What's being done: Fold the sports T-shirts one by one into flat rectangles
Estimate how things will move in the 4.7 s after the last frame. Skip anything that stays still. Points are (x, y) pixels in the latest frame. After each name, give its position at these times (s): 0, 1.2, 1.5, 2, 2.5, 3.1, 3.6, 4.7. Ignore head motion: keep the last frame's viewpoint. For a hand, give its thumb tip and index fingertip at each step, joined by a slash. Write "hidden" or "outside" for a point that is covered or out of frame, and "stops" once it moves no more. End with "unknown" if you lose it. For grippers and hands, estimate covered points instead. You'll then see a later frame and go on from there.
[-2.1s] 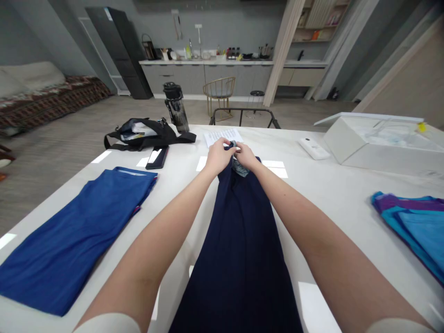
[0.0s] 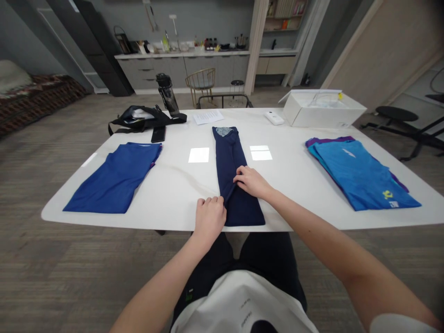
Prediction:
dark navy T-shirt: (232, 171) (236, 175) (236, 176) (237, 174) (235, 150) (231, 142) (229, 146) (229, 147)
left hand: (223, 206)/(224, 206) (228, 226)/(235, 221) (217, 230)/(232, 225) (225, 221)/(232, 220) (223, 138)/(224, 139) (225, 117)/(226, 116) (216, 123)/(216, 121) (227, 136)/(224, 131)
right hand: (238, 182)/(234, 183) (259, 219)/(252, 217) (264, 222)/(254, 220) (265, 215)/(260, 217) (250, 137)/(250, 140) (234, 118)/(234, 117) (235, 122)/(234, 122) (229, 134)/(230, 130)

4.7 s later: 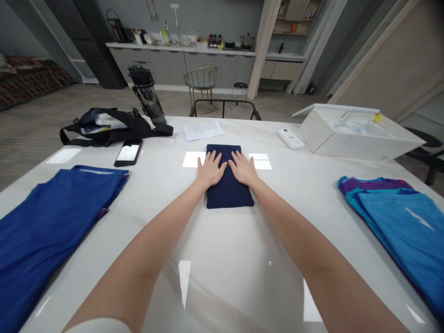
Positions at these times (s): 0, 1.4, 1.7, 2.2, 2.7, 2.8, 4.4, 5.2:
dark navy T-shirt: (228, 179) (230, 197) (234, 255) (231, 248) (239, 251) (247, 255) (408, 249) outside
left hand: (226, 164)/(223, 154) (202, 237)/(213, 232) outside/(216, 332) (218, 203)/(214, 191) (232, 200)/(232, 193) (247, 204)/(249, 197) unknown
right hand: (229, 161)/(231, 153) (261, 238)/(250, 235) outside (246, 203)/(249, 201) (266, 209)/(271, 206) (287, 217)/(291, 215) (438, 212)/(438, 199) (320, 249)/(311, 247)

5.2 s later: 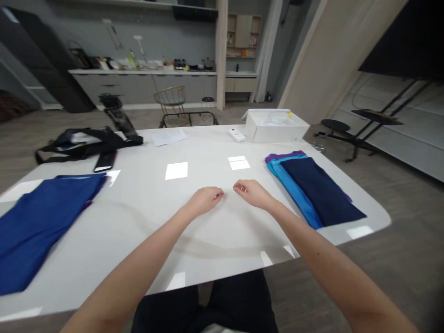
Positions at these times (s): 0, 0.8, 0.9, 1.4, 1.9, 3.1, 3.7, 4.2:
royal blue polo shirt with striped trim: (42, 222) (5, 238) (5, 237) (12, 227) (209, 186) (209, 209) (191, 208) (206, 198)
left hand: (221, 196)/(224, 198) (53, 210)/(53, 209) (55, 210)/(56, 211) (33, 201)/(42, 203) (185, 190)/(183, 185) (188, 190)/(189, 185) (134, 206)/(121, 211) (120, 186)/(117, 183)
right hand: (235, 189)/(233, 191) (78, 196)/(91, 195) (78, 197)/(90, 195) (131, 208)/(123, 215) (273, 189)/(270, 190) (193, 175)/(189, 175) (184, 182)/(184, 181) (229, 171)/(228, 170)

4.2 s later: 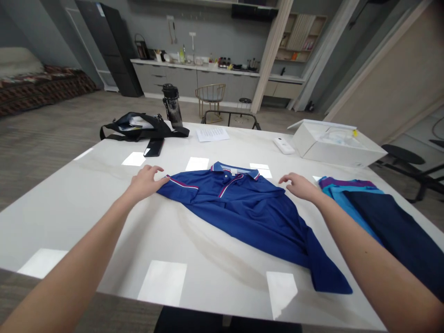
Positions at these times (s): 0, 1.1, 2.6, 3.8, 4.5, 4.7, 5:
royal blue polo shirt with striped trim: (253, 213) (250, 213) (250, 192) (238, 227) (246, 228) (241, 225) (242, 224)
left hand: (171, 178)/(166, 173) (209, 173)/(207, 173) (210, 191)/(212, 193) (206, 265)/(205, 264) (210, 273)/(208, 245) (212, 223)/(209, 218) (213, 157)/(210, 156)
right hand: (281, 187)/(278, 185) (252, 180)/(253, 177) (330, 191)/(329, 182) (273, 277)/(276, 257) (320, 230)/(320, 230) (300, 190)/(301, 191) (275, 172)/(279, 171)

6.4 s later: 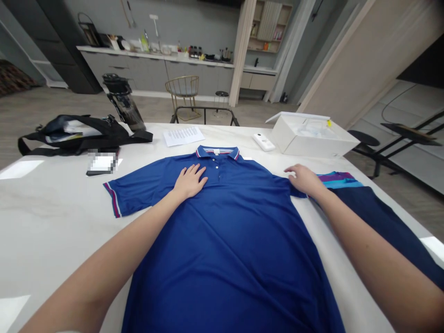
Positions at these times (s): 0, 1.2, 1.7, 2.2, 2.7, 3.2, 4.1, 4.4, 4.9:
royal blue polo shirt with striped trim: (225, 239) (221, 223) (215, 219) (217, 221) (217, 222) (218, 222) (218, 222) (218, 222) (223, 222)
left hand: (206, 177)/(205, 169) (190, 153)/(189, 146) (190, 145)/(191, 144) (194, 154)/(189, 145) (194, 166)/(188, 157) unknown
right hand: (290, 175)/(286, 172) (248, 154)/(254, 159) (266, 152)/(268, 151) (280, 161)/(281, 161) (285, 171)/(286, 168) (293, 156)/(292, 156) (230, 159)/(233, 153) (241, 157)/(245, 152) (270, 155)/(274, 152)

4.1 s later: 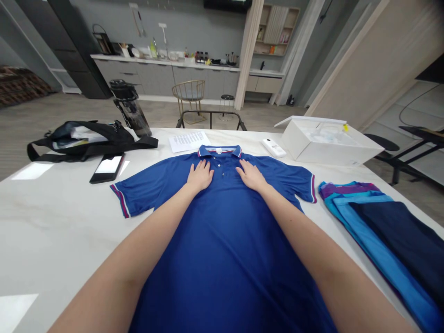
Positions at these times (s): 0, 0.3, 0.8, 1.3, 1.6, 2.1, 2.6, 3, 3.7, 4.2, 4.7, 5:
royal blue polo shirt with striped trim: (225, 236) (225, 236) (231, 237) (229, 257) (229, 257) (229, 257) (231, 273) (227, 276) (230, 267) stops
left hand: (211, 170)/(208, 162) (196, 164)/(193, 157) (176, 165)/(171, 156) (220, 198)/(218, 184) (222, 260)/(225, 231) outside/(205, 291) outside outside outside outside/(154, 321) (198, 275)/(197, 242) (212, 231)/(210, 207)
right hand: (239, 167)/(241, 160) (250, 165)/(254, 159) (282, 163)/(285, 158) (227, 196)/(229, 183) (242, 251)/(237, 225) outside/(272, 286) outside outside outside/(348, 324) (327, 318)/(329, 278) (276, 245)/(276, 222) (250, 217)/(251, 198)

